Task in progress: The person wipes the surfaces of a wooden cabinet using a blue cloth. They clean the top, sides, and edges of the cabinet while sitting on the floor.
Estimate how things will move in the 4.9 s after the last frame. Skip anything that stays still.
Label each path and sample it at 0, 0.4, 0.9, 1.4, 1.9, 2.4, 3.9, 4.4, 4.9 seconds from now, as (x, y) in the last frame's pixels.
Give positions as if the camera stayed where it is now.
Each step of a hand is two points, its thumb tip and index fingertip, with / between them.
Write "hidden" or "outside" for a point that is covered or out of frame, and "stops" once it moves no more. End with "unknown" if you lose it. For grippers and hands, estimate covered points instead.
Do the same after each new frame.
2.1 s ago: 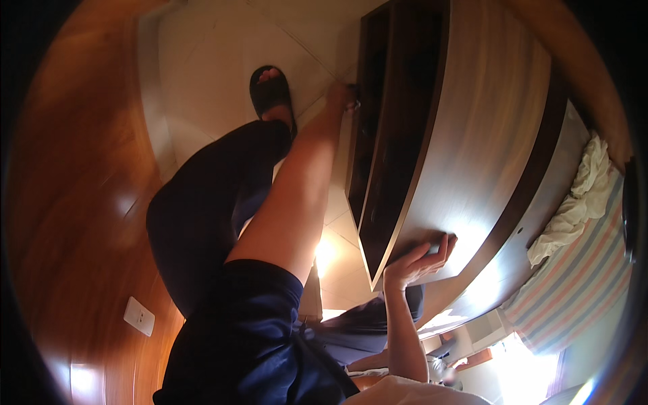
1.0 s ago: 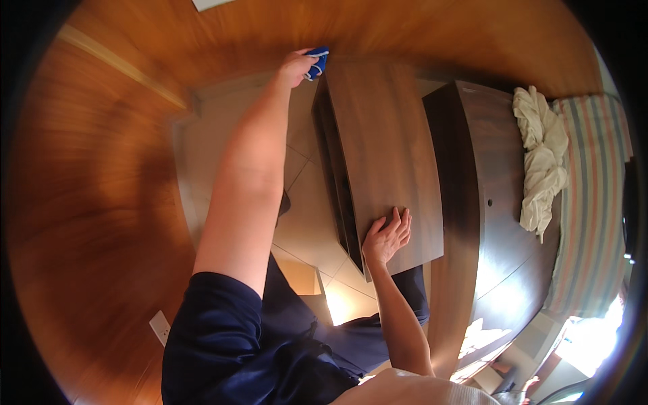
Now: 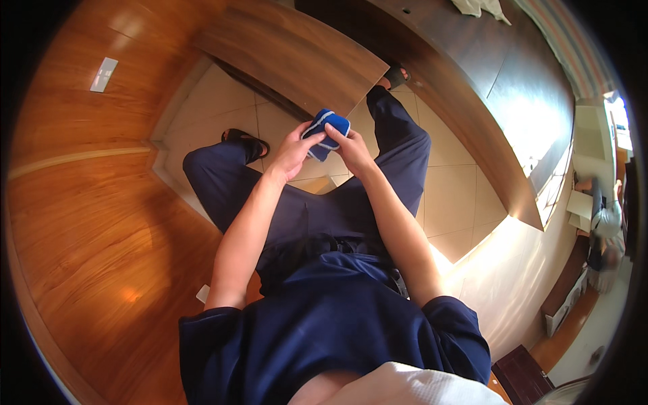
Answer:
blue cloth: (327, 133) (380, 101) (336, 115) (321, 87) (326, 122) (319, 123) (259, 70) (378, 99) (341, 107)
left hand: (323, 132)/(323, 124) (323, 138)/(317, 135) (323, 140)/(316, 137) (325, 141)/(318, 141) (325, 139)/(319, 138) (310, 135)/(312, 135) (233, 79)/(239, 86) (239, 83)/(243, 86) (241, 78)/(244, 81)
right hand: (329, 126)/(324, 127) (379, 98)/(386, 95) (335, 129)/(334, 116) (324, 93)/(326, 84) (330, 130)/(331, 121) (329, 134)/(321, 110) (264, 81)/(253, 51) (369, 106)/(379, 89) (339, 117)/(343, 94)

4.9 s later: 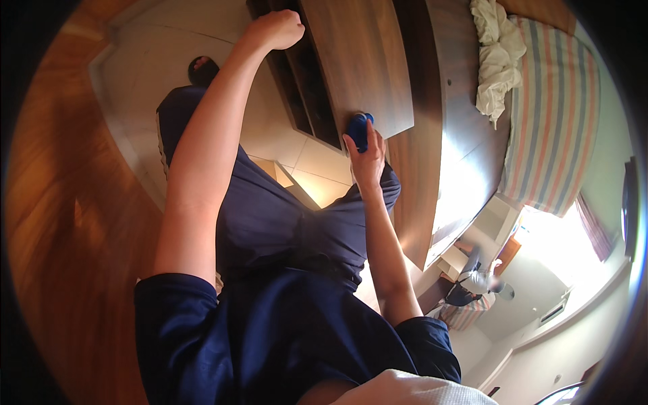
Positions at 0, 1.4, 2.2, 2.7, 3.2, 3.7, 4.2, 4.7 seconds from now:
blue cloth: (359, 131) (358, 134) (362, 130) (409, 119) (352, 141) (406, 81) (342, 78) (404, 94)
left hand: (292, 27)/(288, 30) (293, 43)/(292, 41) (299, 44)/(297, 41) (295, 46)/(295, 43) (298, 47)/(297, 45) (299, 47)/(299, 44) (304, 48)/(301, 46) (304, 49)/(297, 48)
right hand: (351, 137)/(369, 120) (356, 146)/(366, 135) (361, 147)/(369, 135) (405, 125)/(415, 121) (356, 155)/(363, 142) (399, 86)/(412, 82) (338, 99)/(350, 81) (397, 102)/(411, 97)

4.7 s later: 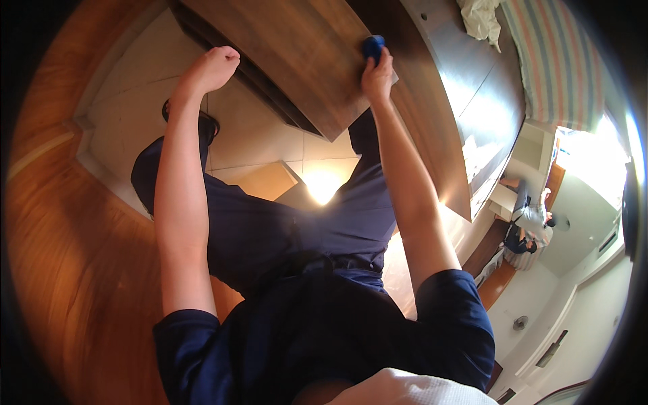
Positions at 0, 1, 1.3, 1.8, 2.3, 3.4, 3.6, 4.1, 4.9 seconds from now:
blue cloth: (374, 48) (364, 35) (358, 52) (350, 79) (238, 98) (312, 27) (302, 1) (257, 7) outside
small wooden cabinet: (294, 56) (290, 56) (277, 64) (273, 80) (269, 70) stops
left hand: (237, 56)/(234, 56) (243, 28)/(239, 45) (232, 35)/(208, 63) (222, 60)/(194, 79) (215, 43)/(199, 73) (201, 27)/(186, 49) (205, 24)/(183, 46) (204, 22)/(175, 48) (210, 48)/(199, 55)
right hand: (369, 59)/(382, 47) (360, 40)/(376, 33) (353, 58)/(368, 50) (345, 86)/(361, 79) (251, 117)/(245, 92) (310, 43)/(319, 24) (295, 16)/outside (260, 24)/(263, 4) outside

